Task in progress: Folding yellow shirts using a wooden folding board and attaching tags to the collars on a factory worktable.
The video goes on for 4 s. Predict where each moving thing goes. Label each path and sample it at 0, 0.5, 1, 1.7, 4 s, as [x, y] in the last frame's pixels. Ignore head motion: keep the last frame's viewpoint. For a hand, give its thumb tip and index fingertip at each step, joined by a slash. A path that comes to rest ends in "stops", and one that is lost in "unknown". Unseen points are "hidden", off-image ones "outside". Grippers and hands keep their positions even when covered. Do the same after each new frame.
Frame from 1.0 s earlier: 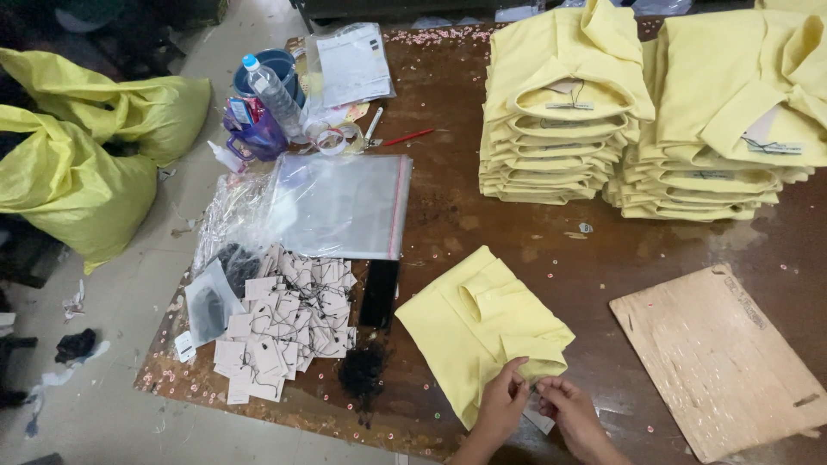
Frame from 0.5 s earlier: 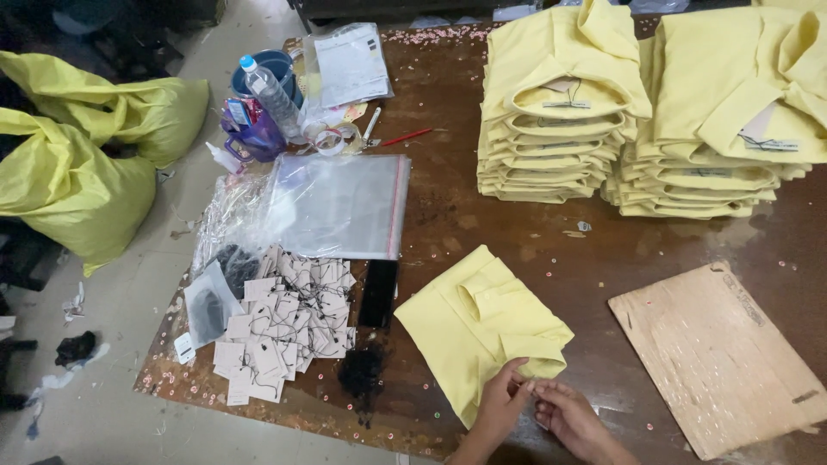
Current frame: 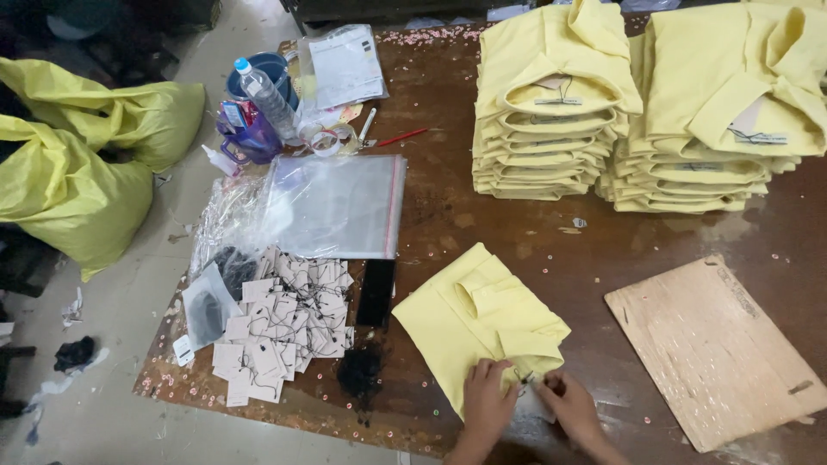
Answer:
folded yellow shirt: [478, 327] [481, 324] [481, 322] [478, 322] [653, 331]
pale pink hang tag with black string: [532, 404] [525, 425] [551, 388] [530, 376] hidden
left hand: [518, 383]/[511, 364] [497, 390]/[499, 364] [494, 386]/[495, 370] [495, 384]/[496, 363] [631, 359]/[609, 326]
right hand: [536, 386]/[542, 383] [519, 416]/[529, 400] [570, 387]/[564, 378] [548, 374]/[550, 373] [711, 350]/[703, 313]

